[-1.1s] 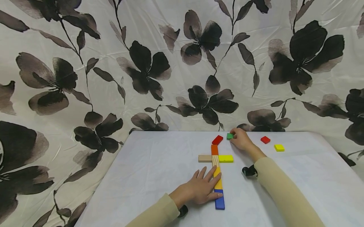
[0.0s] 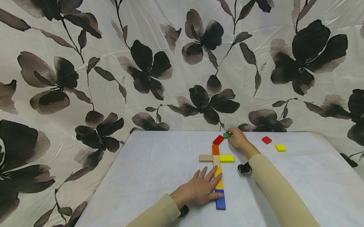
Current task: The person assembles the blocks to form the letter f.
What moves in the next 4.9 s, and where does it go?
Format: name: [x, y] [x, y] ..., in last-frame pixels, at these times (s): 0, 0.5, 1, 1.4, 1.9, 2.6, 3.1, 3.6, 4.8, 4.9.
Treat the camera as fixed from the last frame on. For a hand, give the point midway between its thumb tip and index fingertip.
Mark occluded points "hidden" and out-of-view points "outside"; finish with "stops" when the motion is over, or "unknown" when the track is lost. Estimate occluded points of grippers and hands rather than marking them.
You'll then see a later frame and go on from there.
right hand: [222, 135] [221, 135] [221, 135] [220, 135] [222, 134] [231, 138] [243, 141] [260, 146] [276, 148] [276, 148]

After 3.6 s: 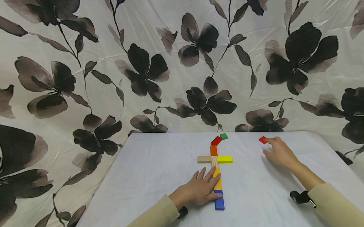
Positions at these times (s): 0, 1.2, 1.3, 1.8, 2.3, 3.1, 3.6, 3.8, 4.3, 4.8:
small yellow block: hidden [277, 147] [278, 147] [278, 147] [278, 148] [271, 146] [262, 145] [260, 145] [251, 145] [244, 143]
right hand: [257, 146] [273, 148] [273, 148] [273, 149] [274, 149] [265, 147] [257, 147] [253, 146] [245, 146] [239, 144]

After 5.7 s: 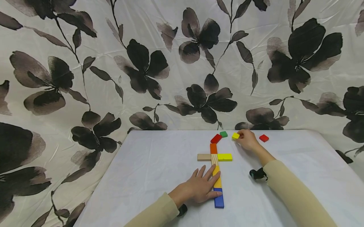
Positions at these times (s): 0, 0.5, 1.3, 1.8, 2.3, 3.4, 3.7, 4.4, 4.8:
right hand: [231, 136] [228, 134] [227, 133] [226, 134] [226, 133] [228, 135] [231, 137] [247, 139] [258, 137]

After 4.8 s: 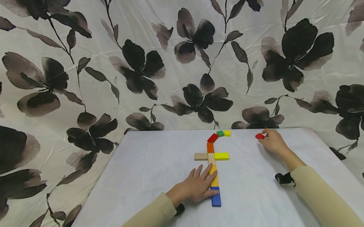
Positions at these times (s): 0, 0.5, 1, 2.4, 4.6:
small red block: [260, 136] [260, 136] [260, 136] [244, 136] [234, 135]
right hand: [254, 136] [254, 135] [255, 136] [237, 137] [228, 135]

